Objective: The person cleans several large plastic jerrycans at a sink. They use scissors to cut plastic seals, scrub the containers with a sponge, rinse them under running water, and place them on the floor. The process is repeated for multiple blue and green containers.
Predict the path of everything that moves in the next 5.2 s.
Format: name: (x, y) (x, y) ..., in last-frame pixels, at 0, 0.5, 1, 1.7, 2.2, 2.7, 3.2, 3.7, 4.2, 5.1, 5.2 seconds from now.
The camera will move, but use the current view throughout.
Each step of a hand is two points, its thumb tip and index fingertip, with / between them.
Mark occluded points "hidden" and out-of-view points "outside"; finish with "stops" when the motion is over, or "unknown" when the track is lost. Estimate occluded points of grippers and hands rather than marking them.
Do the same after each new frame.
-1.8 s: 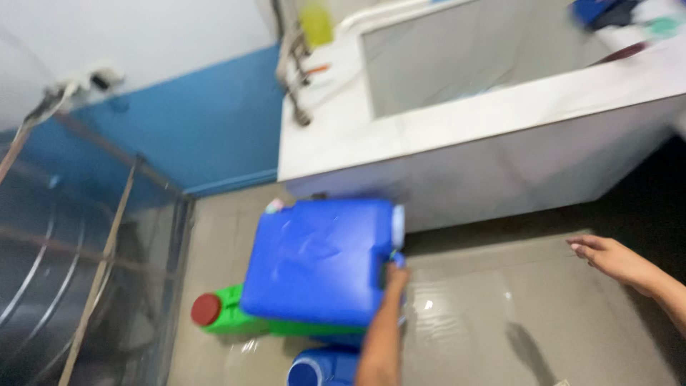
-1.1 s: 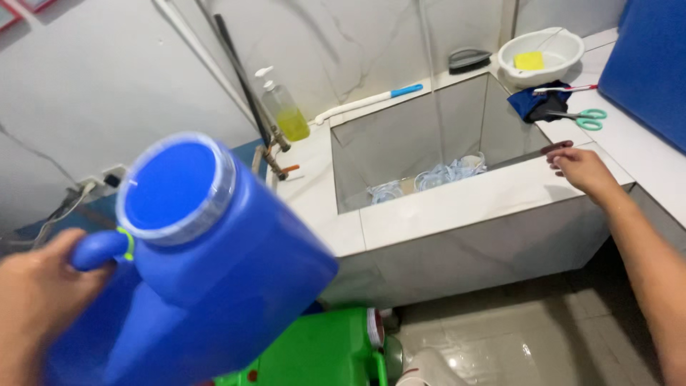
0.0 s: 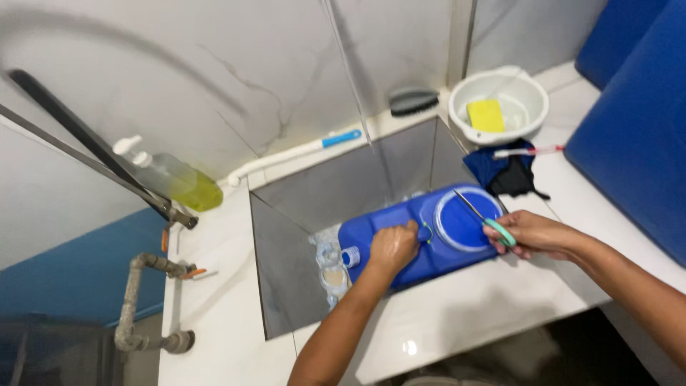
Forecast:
blue plastic jerrycan: (418, 238) (421, 239) (417, 239) (404, 235) (360, 224) (341, 233) (344, 223) (342, 225) (345, 234) (359, 217) (359, 216)
scissors with mint green handles: (488, 221) (484, 226) (456, 185) (431, 167) (411, 122) (446, 177) (333, 150) (320, 167) (330, 199) (413, 192) (413, 195)
large round blue cap: (468, 219) (472, 223) (470, 228) (455, 217) (352, 167) (277, 189) (310, 167) (306, 171) (280, 189) (291, 179) (292, 178)
large clear plastic cap seal: (467, 222) (470, 225) (469, 229) (454, 219) (377, 167) (286, 198) (315, 183) (310, 184) (310, 181) hidden hidden
small clear plastic spout seal: (350, 257) (356, 265) (352, 268) (342, 266) (312, 271) (319, 270) (330, 269) (316, 274) (323, 257) (380, 195) (380, 199)
left hand: (414, 237)/(409, 232) (421, 244)/(415, 240) (416, 246)/(411, 242) (403, 243)/(397, 239) (340, 214)/(331, 215) (300, 220)/(297, 225) (326, 203)/(327, 222) (316, 209)/(312, 220) (306, 210)/(308, 217) (334, 172)/(337, 176) (335, 174)/(337, 177)
right hand: (491, 225)/(501, 244) (486, 213)/(491, 241) (456, 199)/(463, 193) (441, 174)/(444, 163) (420, 131)/(422, 120) (412, 177)/(415, 171) (347, 155)/(344, 144) (333, 169)/(327, 159) (348, 200)/(343, 198) (412, 186)/(420, 217) (415, 185)/(420, 216)

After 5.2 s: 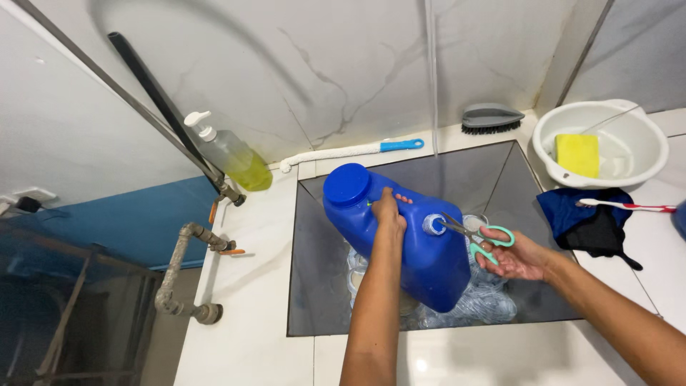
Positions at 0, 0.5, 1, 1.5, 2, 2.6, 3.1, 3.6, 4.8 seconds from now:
blue plastic jerrycan: (407, 238) (410, 236) (412, 247) (409, 244) (408, 244) (396, 242) (400, 238) (422, 240) (439, 237)
scissors with mint green handles: (478, 237) (465, 225) (437, 240) (455, 212) (462, 212) (485, 218) (633, 235) (633, 222) (633, 222)
yellow sponge: (577, 154) (577, 154) (577, 154) (577, 154) (577, 154) (577, 154) (577, 154) (580, 153) (460, 177)
large round blue cap: (347, 183) (355, 182) (352, 190) (350, 193) (342, 197) (335, 209) (364, 181) (409, 202) (487, 209)
small clear plastic spout seal: (434, 225) (437, 239) (443, 239) (448, 238) (440, 229) hidden hidden hidden hidden
left hand: (392, 188)/(394, 192) (392, 195)/(394, 200) (400, 199)/(401, 201) (400, 201)/(401, 204) (389, 199)/(393, 203) (382, 201)/(387, 203) (374, 229)/(374, 233) (389, 234)/(374, 226) (455, 231)/(431, 225)
right hand: (483, 226)/(482, 262) (455, 228)/(453, 248) (447, 240)/(446, 229) (461, 225)/(464, 218) (453, 225)/(456, 221) (486, 235)/(495, 224) (645, 257)/(648, 258) (557, 148)/(575, 138) (456, 185)/(458, 185)

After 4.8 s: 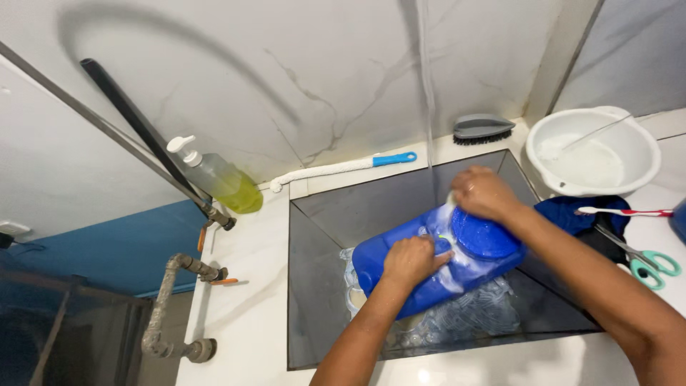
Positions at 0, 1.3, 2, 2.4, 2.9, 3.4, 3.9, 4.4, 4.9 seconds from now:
blue plastic jerrycan: (437, 263) (398, 271) (383, 266) (385, 267) (405, 259) (405, 270) (412, 268) (405, 265) (402, 268)
yellow sponge: (454, 199) (362, 253) (413, 289) (433, 246) (388, 206) (397, 199) (398, 191) (462, 234) (447, 251)
large round blue cap: (485, 232) (363, 203) (326, 223) (329, 223) (409, 231) (360, 301) (373, 312) (362, 309) (363, 312)
left hand: (453, 257)/(428, 250) (362, 230)/(377, 233) (337, 243)/(327, 258) (332, 249)/(332, 263) (373, 246)/(367, 253) (366, 235)/(353, 230) (382, 246)/(373, 232) (366, 241)/(357, 230) (355, 242)/(347, 233)
right hand: (450, 207)/(453, 206) (372, 256)/(361, 245) (413, 271)/(411, 262) (417, 244)/(421, 247) (399, 193)/(396, 198) (389, 223)/(395, 203) (397, 195)/(395, 194) (449, 238)/(447, 236) (435, 239)/(442, 242)

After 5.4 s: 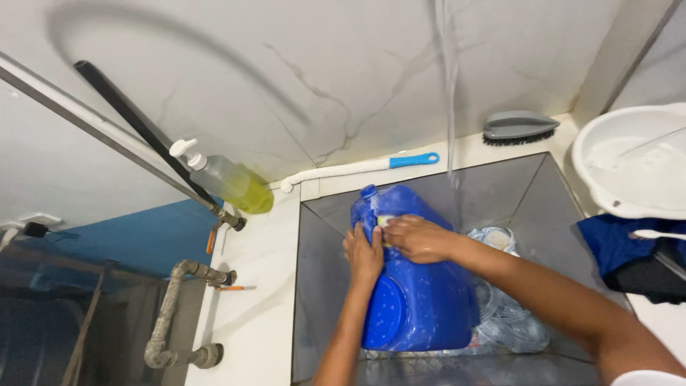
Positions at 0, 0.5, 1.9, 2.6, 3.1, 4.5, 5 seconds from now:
blue plastic jerrycan: (416, 277) (428, 276) (456, 280) (426, 288) (470, 268) (467, 287) (467, 276)
yellow sponge: (387, 226) (511, 201) (639, 187) stops
large round blue cap: (384, 311) (372, 301) (491, 222) (399, 212) (519, 216) (526, 220) (536, 223)
left hand: (382, 228)/(363, 221) (396, 218)/(391, 224) (443, 232)/(423, 221) (400, 258)/(388, 258) (475, 219)/(455, 197) (471, 265)/(462, 251) (474, 256)/(471, 243)
right hand: (400, 248)/(386, 235) (530, 217)/(515, 206) (440, 167)/(436, 179) (449, 172)/(453, 182) (442, 173)/(430, 180) (472, 221)/(501, 186) (492, 215)/(531, 186)

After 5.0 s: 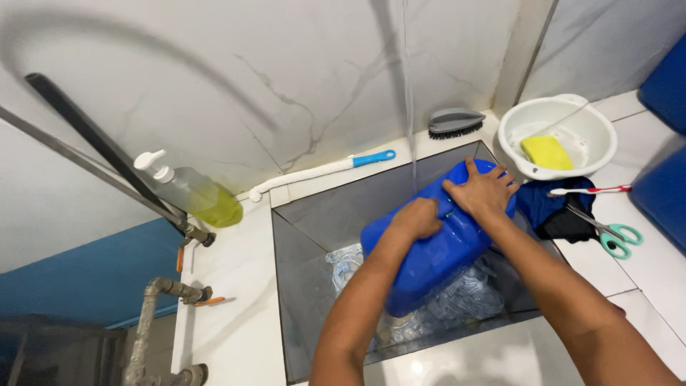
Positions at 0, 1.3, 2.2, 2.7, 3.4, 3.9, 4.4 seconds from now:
blue plastic jerrycan: (434, 241) (429, 246) (430, 243) (427, 258) (420, 248) (413, 246) (410, 258)
large round blue cap: (479, 186) (468, 202) (461, 195) (436, 158) (375, 176) (597, 249) (624, 249)
left hand: (437, 222)/(433, 214) (413, 228)/(411, 216) (408, 222)/(405, 216) (409, 250)/(403, 238) (414, 216)/(402, 200) (405, 209)/(386, 208) (398, 208)/(387, 212)
right hand: (445, 185)/(470, 158) (445, 224)/(442, 186) (439, 219)/(437, 181) (449, 142)/(429, 146) (390, 171)/(386, 160) (600, 228)/(597, 212) (401, 162)/(396, 171)

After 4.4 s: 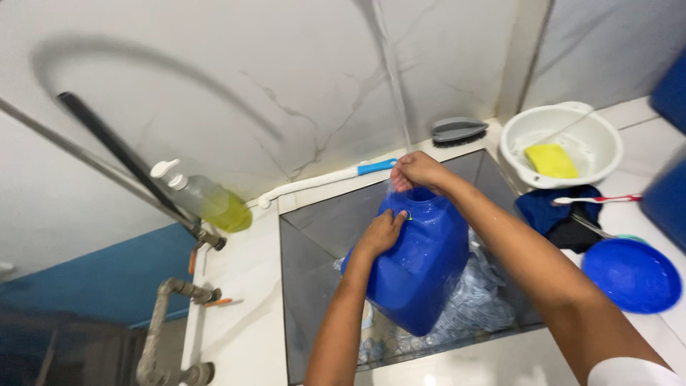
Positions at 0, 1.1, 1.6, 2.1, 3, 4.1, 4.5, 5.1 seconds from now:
blue plastic jerrycan: (413, 263) (415, 256) (364, 266) (346, 279) (387, 262) (407, 259) (411, 252) (411, 252)
left hand: (402, 212)/(392, 216) (398, 236)/(388, 234) (344, 287)/(331, 278) (288, 280)/(284, 284) (358, 255)/(346, 246) (392, 246)/(379, 232) (386, 221)/(370, 216) (398, 200)/(396, 218)
right hand: (406, 167)/(401, 176) (410, 162)/(415, 177) (405, 180)/(404, 184) (399, 223)/(394, 217) (403, 166)/(401, 174) (402, 215)/(429, 208) (398, 178)/(396, 185) (407, 212)/(394, 183)

